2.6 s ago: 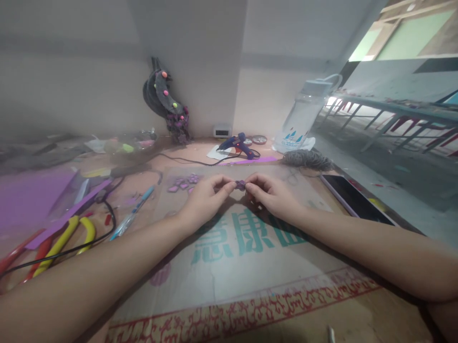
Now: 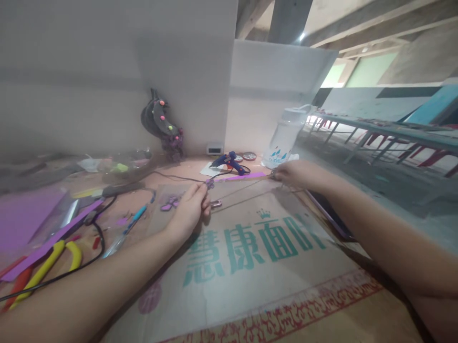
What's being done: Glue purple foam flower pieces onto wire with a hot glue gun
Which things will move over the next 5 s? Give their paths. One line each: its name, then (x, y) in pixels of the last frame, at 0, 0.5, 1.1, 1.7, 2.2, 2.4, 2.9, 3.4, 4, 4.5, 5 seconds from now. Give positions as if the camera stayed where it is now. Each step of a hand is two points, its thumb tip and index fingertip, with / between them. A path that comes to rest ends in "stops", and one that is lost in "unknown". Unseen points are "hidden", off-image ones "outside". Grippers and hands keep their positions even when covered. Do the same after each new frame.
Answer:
purple foam flower: (210, 184) (213, 185) (217, 189) (220, 191) stops
bundle of grey cord: (290, 175) (290, 175) (290, 175) (291, 174) (310, 197) (300, 213) (281, 215) (286, 192) (291, 172) stops
left hand: (210, 184)/(206, 195) (214, 186)/(208, 196) (217, 188)/(212, 199) (218, 190)/(215, 201) (221, 191)/(215, 201) stops
right hand: (275, 176)/(281, 180) (325, 149)/(317, 154) unknown

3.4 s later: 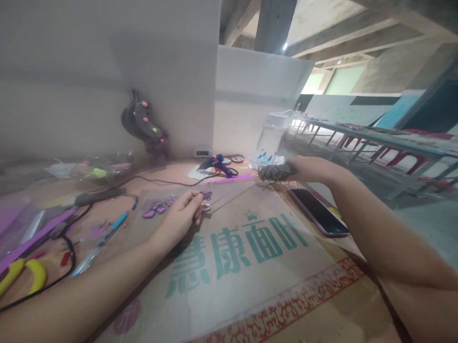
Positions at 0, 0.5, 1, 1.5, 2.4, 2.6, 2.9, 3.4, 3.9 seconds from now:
purple foam flower: (207, 195) (206, 194) (206, 194) (208, 195) (215, 202) (212, 199) stops
bundle of grey cord: (271, 193) (276, 174) stops
blue hot glue gun: (216, 164) (216, 164) (216, 164) (216, 164) (216, 164) (214, 163) (217, 161) (247, 190) (246, 199)
left hand: (204, 194)/(202, 204) (204, 194)/(201, 203) (205, 194)/(202, 203) (206, 196)/(204, 204) (211, 203)/(211, 208) (209, 200)/(209, 204) (209, 199)/(206, 203) stops

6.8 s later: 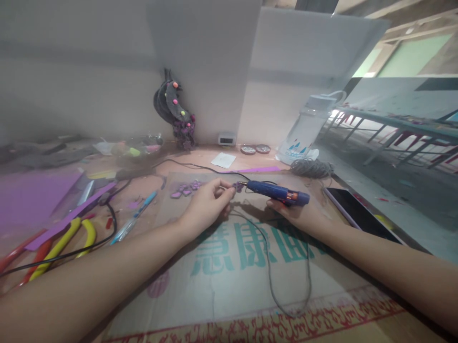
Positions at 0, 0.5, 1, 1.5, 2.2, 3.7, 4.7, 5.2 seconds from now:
blue hot glue gun: (277, 193) (277, 192) (277, 192) (275, 194) (285, 164) (240, 153) stops
right hand: (265, 199)/(274, 201) (266, 198)/(274, 201) (265, 201)/(273, 202) (265, 200)/(270, 200) (277, 171)/(270, 178) (241, 194)/(247, 190) (247, 191)/(245, 181) (243, 195)/(243, 185)

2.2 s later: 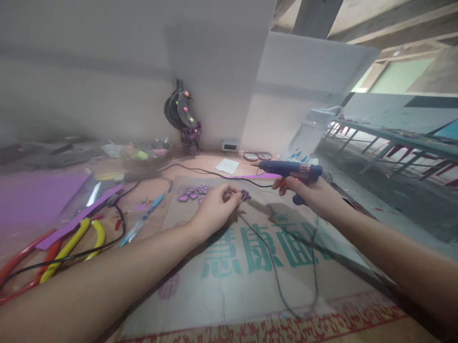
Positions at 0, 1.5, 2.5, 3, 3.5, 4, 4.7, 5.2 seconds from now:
blue hot glue gun: (290, 171) (245, 160) stops
right hand: (282, 177)/(275, 184) (248, 199)/(253, 195) (253, 195)/(250, 186) (249, 199)/(248, 190) (253, 197)/(252, 196) (251, 196)/(258, 192) (253, 198)/(251, 190) (255, 200)/(256, 203)

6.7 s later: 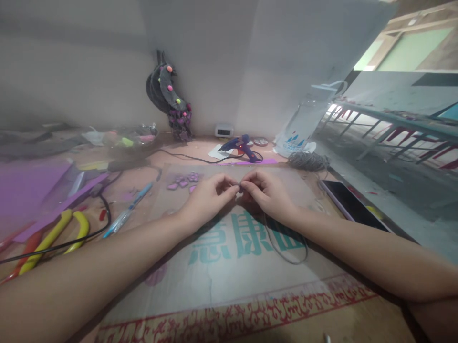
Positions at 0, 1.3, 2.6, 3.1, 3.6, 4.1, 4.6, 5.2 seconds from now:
left hand: (239, 188)/(238, 189) (236, 185)/(240, 187) (237, 186)/(239, 187) (234, 179)/(238, 189) (237, 189)/(236, 191) (236, 182)/(239, 186) (238, 186)/(235, 188) (236, 182)/(235, 187)
right hand: (242, 183)/(244, 186) (241, 185)/(236, 180) (241, 185)/(242, 186) (242, 184)/(244, 188) (241, 186)/(242, 189) (242, 183)/(244, 187) (241, 186)/(240, 187) (239, 188)/(242, 193)

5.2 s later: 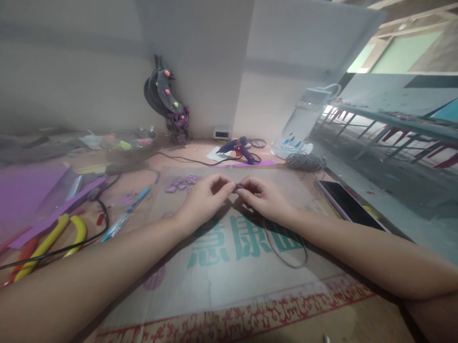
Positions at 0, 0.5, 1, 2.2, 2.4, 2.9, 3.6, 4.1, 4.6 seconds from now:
left hand: (234, 184)/(233, 189) (233, 182)/(235, 187) (222, 175)/(222, 187) (229, 179)/(230, 183) (233, 181)/(235, 187) (234, 184)/(234, 191) (214, 167)/(218, 173) (227, 176)/(226, 184) (219, 186)/(229, 177)

